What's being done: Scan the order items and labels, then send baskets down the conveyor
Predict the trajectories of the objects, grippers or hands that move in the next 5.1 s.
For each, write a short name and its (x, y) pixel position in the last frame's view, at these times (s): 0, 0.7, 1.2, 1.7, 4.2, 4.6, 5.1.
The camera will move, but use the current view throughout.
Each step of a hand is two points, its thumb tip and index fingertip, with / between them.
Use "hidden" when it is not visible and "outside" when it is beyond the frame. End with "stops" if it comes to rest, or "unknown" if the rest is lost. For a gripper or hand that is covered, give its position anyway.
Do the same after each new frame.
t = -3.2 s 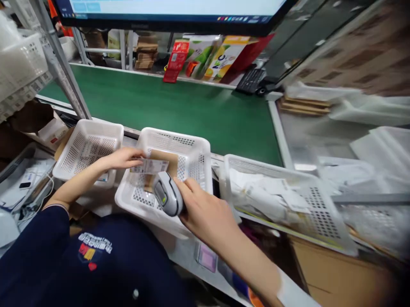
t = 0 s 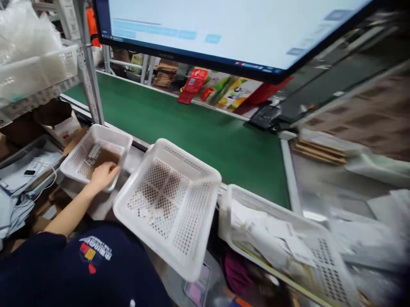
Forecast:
gray barcode scanner: hidden hidden hidden (272, 293) (197, 209) (176, 187) (195, 210)
flat brown cardboard: (106, 160) (111, 143) (169, 207) stops
slim cosmetic packages: (94, 153) (94, 153) (94, 153) hidden (118, 136) (156, 158) (159, 174)
left hand: (118, 168)/(115, 169) (107, 145)/(104, 145) unknown

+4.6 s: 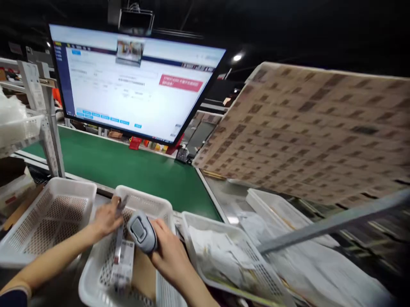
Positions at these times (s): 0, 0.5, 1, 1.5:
gray barcode scanner: (142, 232) (162, 252) (155, 243) (152, 240)
slim cosmetic packages: (121, 205) (126, 222) (132, 217) (131, 213)
left hand: (118, 215)/(119, 202) (127, 237)/(128, 222) (138, 222)/(131, 216) (138, 223)/(130, 216)
right hand: (155, 248)/(140, 223) (174, 268)/(164, 258) (166, 262)/(157, 245) (164, 260)/(153, 237)

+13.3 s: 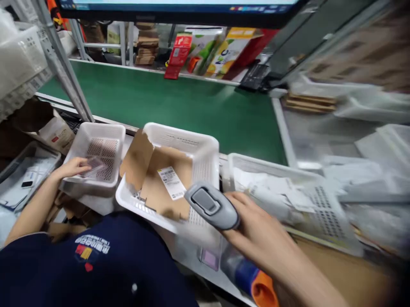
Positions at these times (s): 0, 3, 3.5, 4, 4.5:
gray barcode scanner: (211, 206) (204, 210) (210, 233) (199, 233) (217, 255)
pink eyelash case: (94, 166) (172, 177) (162, 179) (173, 175) (170, 178)
left hand: (95, 168)/(90, 167) (164, 191)/(161, 159) (161, 183)/(161, 163) (173, 173)/(163, 157) (170, 175)/(160, 159)
right hand: (222, 221)/(205, 204) (212, 223)/(202, 210) (221, 252)/(208, 234) (215, 256)/(202, 225) (222, 269)/(210, 244)

